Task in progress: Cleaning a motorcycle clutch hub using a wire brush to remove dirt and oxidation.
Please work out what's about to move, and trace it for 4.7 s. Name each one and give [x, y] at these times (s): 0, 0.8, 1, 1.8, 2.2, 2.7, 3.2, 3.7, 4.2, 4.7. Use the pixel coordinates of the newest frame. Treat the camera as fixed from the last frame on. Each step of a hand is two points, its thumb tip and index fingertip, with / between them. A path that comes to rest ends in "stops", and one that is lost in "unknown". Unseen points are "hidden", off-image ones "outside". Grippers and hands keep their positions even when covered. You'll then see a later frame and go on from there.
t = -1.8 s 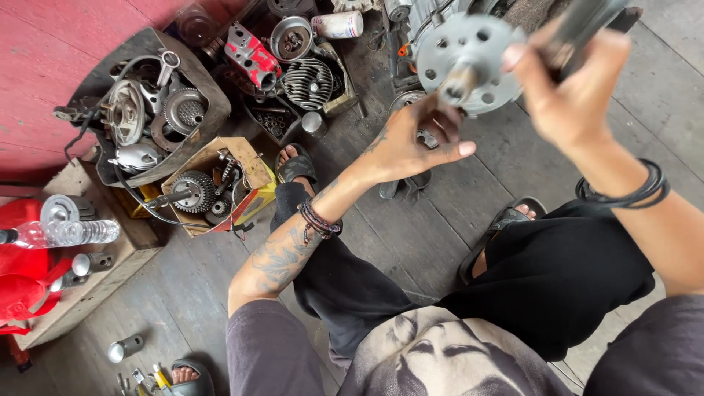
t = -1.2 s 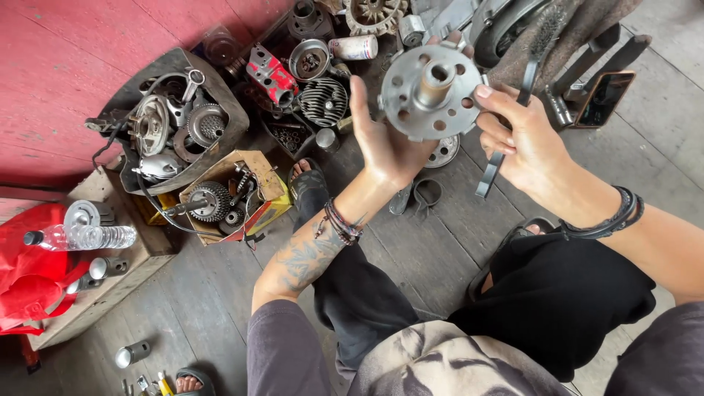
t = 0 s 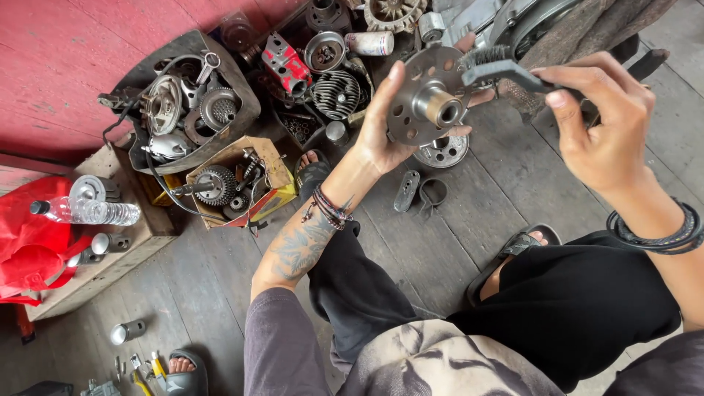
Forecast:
round metal clutch hub with holes: [431, 98] [436, 127] [450, 127] [440, 122] stops
black-handled wire brush: [539, 85] [497, 100] [498, 108] [518, 109] [527, 99] [512, 121] [528, 107] [518, 118] [510, 125] [514, 120]
left hand: [401, 66]/[464, 48] [421, 77]/[482, 98] [431, 83]/[484, 93] [413, 74]/[482, 85] [418, 79]/[481, 89] [420, 77]/[484, 91] [421, 75]/[486, 92] [418, 74]/[485, 87] [418, 77]/[483, 83] [421, 81]/[482, 86]
right hand: [550, 91]/[540, 77] [500, 103]/[507, 97] [505, 107]/[509, 98] [528, 106]/[531, 102] [532, 109]/[538, 99] [521, 123]/[536, 124] [528, 115]/[545, 104] [525, 122]/[538, 111] [521, 127]/[530, 122] [522, 129]/[531, 121]

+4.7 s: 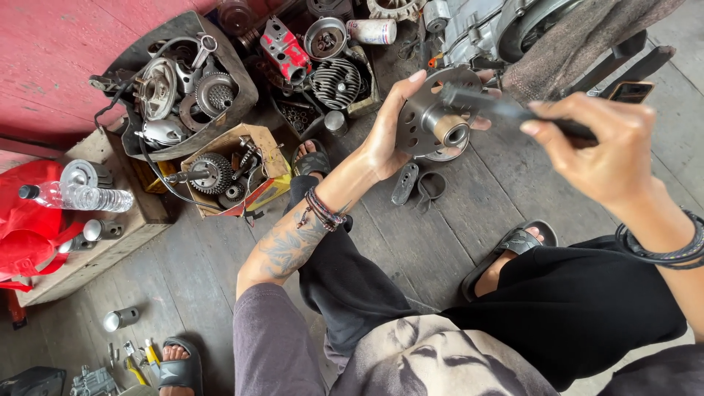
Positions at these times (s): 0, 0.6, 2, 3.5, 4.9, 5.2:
round metal clutch hub with holes: [440, 113] [450, 129] [441, 109] [418, 97] [443, 115] [435, 112]
black-handled wire brush: [519, 113] [516, 120] [504, 127] [466, 167] [482, 159] [483, 165]
left hand: [426, 70]/[489, 77] [444, 87]/[496, 93] [413, 80]/[475, 61] [375, 79]/[432, 41] [406, 78]/[462, 68] [403, 72]/[457, 67]
right hand: [528, 123]/[537, 115] [524, 122]/[535, 111] [511, 143]/[522, 139] [471, 179]/[482, 185] [486, 172]/[497, 173] [491, 177]/[506, 178]

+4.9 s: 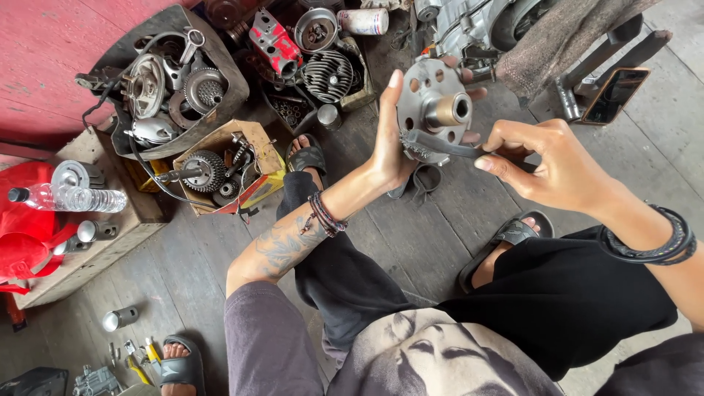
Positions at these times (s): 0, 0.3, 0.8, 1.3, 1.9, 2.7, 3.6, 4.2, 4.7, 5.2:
round metal clutch hub with holes: [433, 109] [426, 106] [423, 105] [418, 102] [421, 106] [419, 107] [434, 107] stops
black-handled wire brush: [475, 153] [477, 159] [474, 160] [484, 148] [470, 165] [468, 170] [505, 122] [496, 133] [495, 131] [511, 119]
left hand: [395, 71]/[452, 60] [391, 66]/[447, 58] [386, 64]/[446, 52] [376, 67]/[442, 48] [381, 74]/[443, 51] [379, 69]/[446, 52] [402, 70]/[474, 53] [399, 71]/[465, 50] [393, 75]/[459, 51] [407, 84]/[465, 45]
right hand: [479, 166]/[491, 167] [485, 171]/[500, 172] [484, 171]/[497, 170] [485, 165]/[492, 168] [477, 179]/[490, 181] [478, 177]/[484, 180] [488, 135]/[515, 124] [483, 142]/[509, 130] [480, 140]/[507, 133] [498, 128]/[529, 122]

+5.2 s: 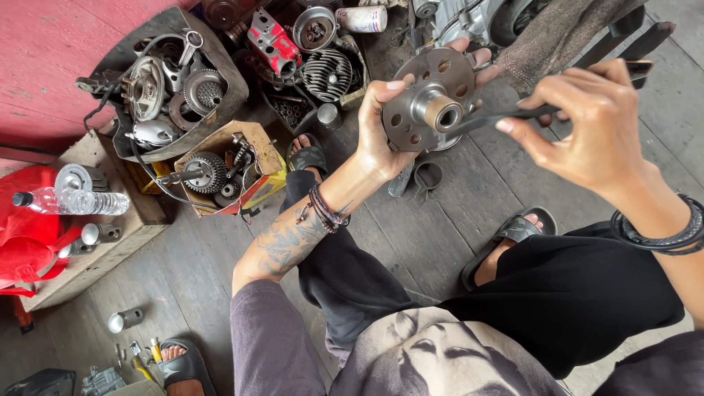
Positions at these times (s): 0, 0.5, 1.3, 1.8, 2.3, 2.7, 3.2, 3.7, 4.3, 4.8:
round metal clutch hub with holes: [429, 101] [431, 93] [449, 131] [446, 136] [446, 136] [450, 139] [449, 139] [448, 138] [449, 137] [444, 132]
black-handled wire brush: [513, 114] [520, 87] [502, 105] [495, 116] [495, 119] [500, 120] [500, 121] [499, 123] [492, 136] [507, 113]
left hand: [406, 81]/[465, 40] [406, 69]/[464, 24] [455, 87]/[488, 108] [459, 93]/[486, 115] [464, 93]/[495, 98] [470, 99]/[484, 124] [466, 94]/[496, 110] [465, 96]/[494, 117] [464, 92]/[494, 105] [455, 85]/[499, 96]
right hand: [499, 123]/[531, 117] [530, 92]/[531, 72] [499, 107]/[503, 102] [492, 114]/[496, 111] [490, 119]/[500, 116] [495, 124]/[496, 117] [497, 120]/[504, 115] [497, 122]/[500, 116] [494, 127]/[494, 124] [505, 109]/[512, 105]

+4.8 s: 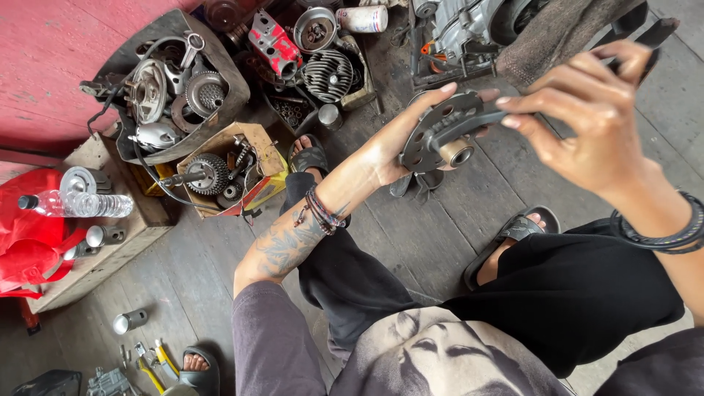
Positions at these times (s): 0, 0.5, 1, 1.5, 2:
round metal clutch hub with holes: [443, 133] [444, 120] [442, 122] [437, 117] [437, 119]
black-handled wire brush: [506, 113] [525, 96] [528, 95] [552, 69] [546, 87]
left hand: [454, 86]/[498, 96] [426, 76]/[490, 61] [431, 90]/[482, 70] [427, 94]/[471, 78] [408, 83]/[464, 41]
right hand: [504, 110]/[511, 105] [521, 99]/[529, 101] [533, 99]/[532, 95] [565, 72]/[561, 70] [497, 123]/[490, 118]

